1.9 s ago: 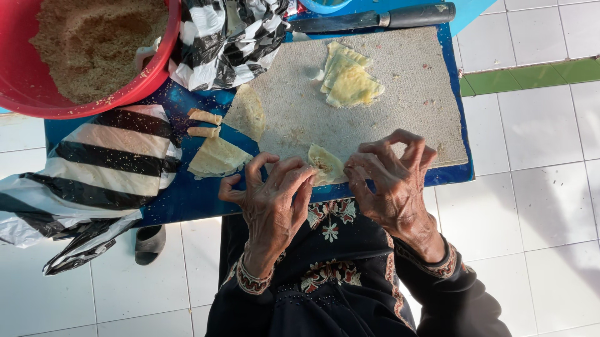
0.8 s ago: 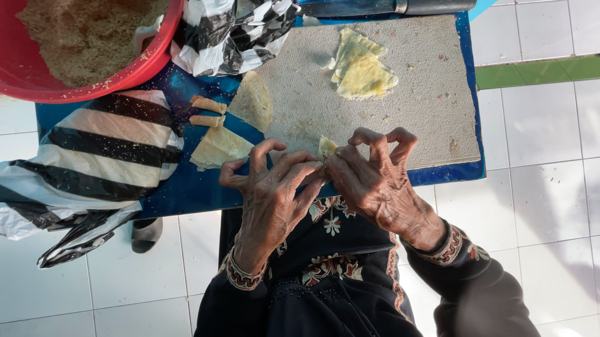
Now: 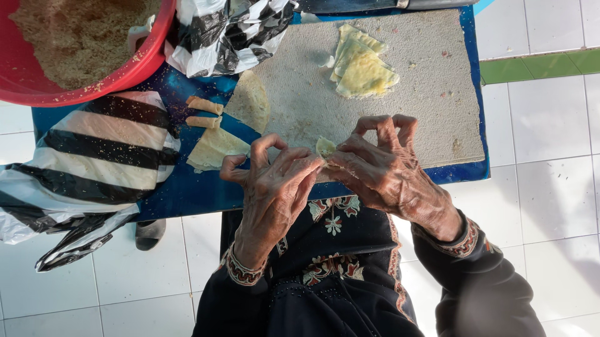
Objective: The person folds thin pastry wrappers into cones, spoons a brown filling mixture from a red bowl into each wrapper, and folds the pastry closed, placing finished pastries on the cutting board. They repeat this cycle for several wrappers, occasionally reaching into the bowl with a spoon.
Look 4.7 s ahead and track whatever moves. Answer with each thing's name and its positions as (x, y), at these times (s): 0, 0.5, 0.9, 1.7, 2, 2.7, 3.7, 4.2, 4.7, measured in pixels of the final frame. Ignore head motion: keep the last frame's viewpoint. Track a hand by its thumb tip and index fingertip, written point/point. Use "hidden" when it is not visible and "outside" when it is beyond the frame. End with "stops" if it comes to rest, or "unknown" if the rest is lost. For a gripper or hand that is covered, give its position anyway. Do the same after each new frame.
thin pastry wrapper: (325, 152) (323, 149) (321, 149) (320, 149) (321, 147) (322, 146) (315, 129) (321, 124) (274, 123)
left hand: (319, 175)/(321, 160) (316, 170)/(317, 155) (318, 172)/(321, 159) (316, 168)/(319, 154) (319, 165)/(319, 149) (315, 159)/(316, 141) (305, 151)/(308, 113) (311, 137)/(314, 112) (268, 131)/(262, 125)
right hand: (331, 185)/(328, 158) (332, 168)/(328, 150) (332, 163)/(331, 151) (325, 166)/(327, 149) (327, 162)/(327, 144) (324, 162)/(330, 140) (318, 153)/(317, 108) (340, 143)/(329, 111) (384, 108)/(382, 86)

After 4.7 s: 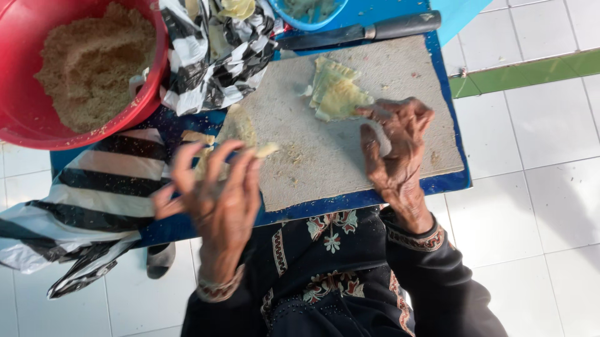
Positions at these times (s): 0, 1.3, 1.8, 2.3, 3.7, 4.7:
thin pastry wrapper: (262, 151) (217, 162) stops
thin pastry wrapper: (343, 97) (354, 72) (373, 55) (320, 165) hidden (321, 169)
small white plastic spoon: (138, 81) (138, 81) (138, 81) (138, 81) (118, 47) (326, 146)
left hand: (256, 159)/(250, 154) (329, 132)/(330, 88) (327, 129)/(324, 98) (306, 192)/(298, 169) (310, 205)/(302, 173) (306, 187)/(295, 172)
right hand: (364, 131)/(358, 112) (364, 74)/(366, 63) (385, 63)/(387, 63) (333, 194)/(328, 176) (115, 57)/(97, 26) (360, 136)/(354, 131)

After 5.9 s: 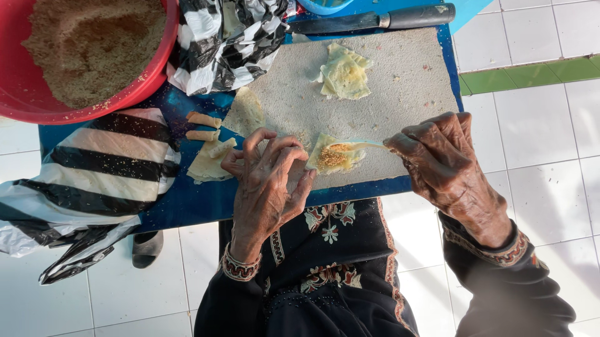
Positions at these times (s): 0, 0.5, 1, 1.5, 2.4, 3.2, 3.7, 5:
thin pastry wrapper: (334, 155) (334, 155) (334, 155) (333, 156) (329, 157) (324, 155) (322, 151) (322, 148)
small white plastic spoon: (349, 147) (342, 120) (148, 40) stops
left hand: (311, 175)/(302, 161) (314, 174)/(303, 162) (311, 176)/(299, 159) (309, 177)/(303, 167) (318, 176)/(321, 162) (317, 183)/(320, 167) (319, 178)/(315, 162) (316, 172)/(319, 155)
right hand: (399, 154)/(390, 142) (400, 120)/(394, 117) (202, 82)/(172, 50) (363, 163)/(364, 147) (339, 166)/(342, 155) (334, 180)/(332, 158) (338, 182)/(332, 156) (330, 173)/(327, 150)

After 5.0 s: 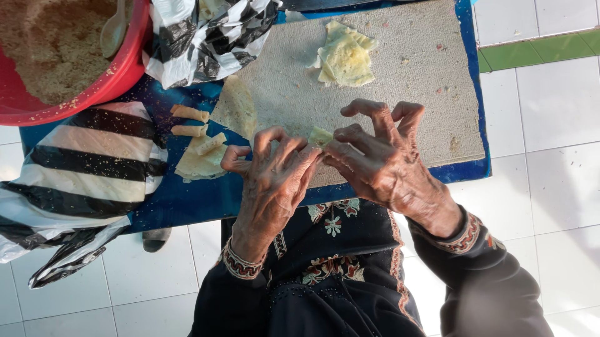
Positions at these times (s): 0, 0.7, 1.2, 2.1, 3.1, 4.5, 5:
right hand: (329, 166)/(326, 143) (323, 155)/(321, 139) (345, 148)/(344, 129) (329, 153)/(325, 138) (328, 147)/(333, 138) (325, 151)/(324, 134) (324, 159)/(324, 141)

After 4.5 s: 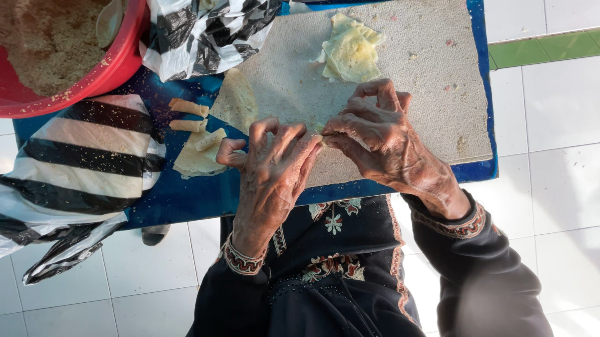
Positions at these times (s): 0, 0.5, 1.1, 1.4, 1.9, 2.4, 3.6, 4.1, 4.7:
thin pastry wrapper: (320, 136) (320, 136) (321, 131) (319, 129) (314, 123) (314, 120) (310, 124) (306, 124) (306, 117)
left hand: (317, 155)/(317, 140) (315, 155)/(315, 142) (313, 150)/(316, 130) (315, 148)/(315, 128) (310, 146)/(308, 123) (310, 145)/(308, 118) (308, 133)/(300, 115) (309, 135)/(301, 117) (304, 127)/(292, 114)
right hand: (328, 149)/(328, 132) (327, 157)/(328, 139) (333, 156)/(329, 126) (328, 150)/(331, 128) (325, 143)/(324, 111) (321, 146)/(325, 115) (312, 129)/(318, 109) (317, 134)/(322, 117) outside

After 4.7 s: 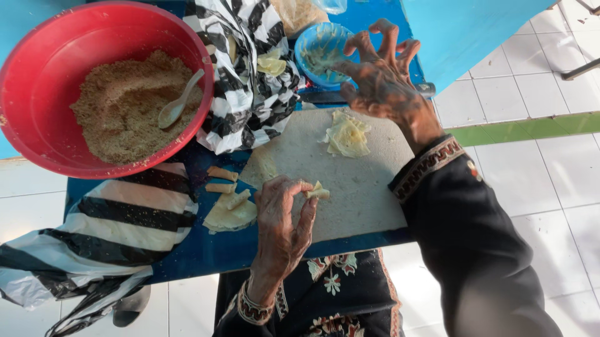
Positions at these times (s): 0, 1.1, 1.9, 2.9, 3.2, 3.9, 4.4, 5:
thin pastry wrapper: (319, 192) (319, 194) (317, 195) (305, 194) (309, 193) (304, 209) (290, 213) (310, 206)
left hand: (317, 200)/(308, 189) (320, 203)/(311, 192) (318, 203)/(310, 192) (302, 199)/(295, 189) (304, 200)/(296, 190) (295, 214)/(289, 203) (282, 219)/(275, 210) (308, 210)/(304, 199)
right hand: (347, 92)/(334, 72) (351, 92)/(345, 78) (345, 91)/(346, 78) (314, 207)/(310, 189) (315, 209)/(318, 192) (307, 226)/(312, 199) (312, 240)/(312, 225) (314, 216)/(323, 207)

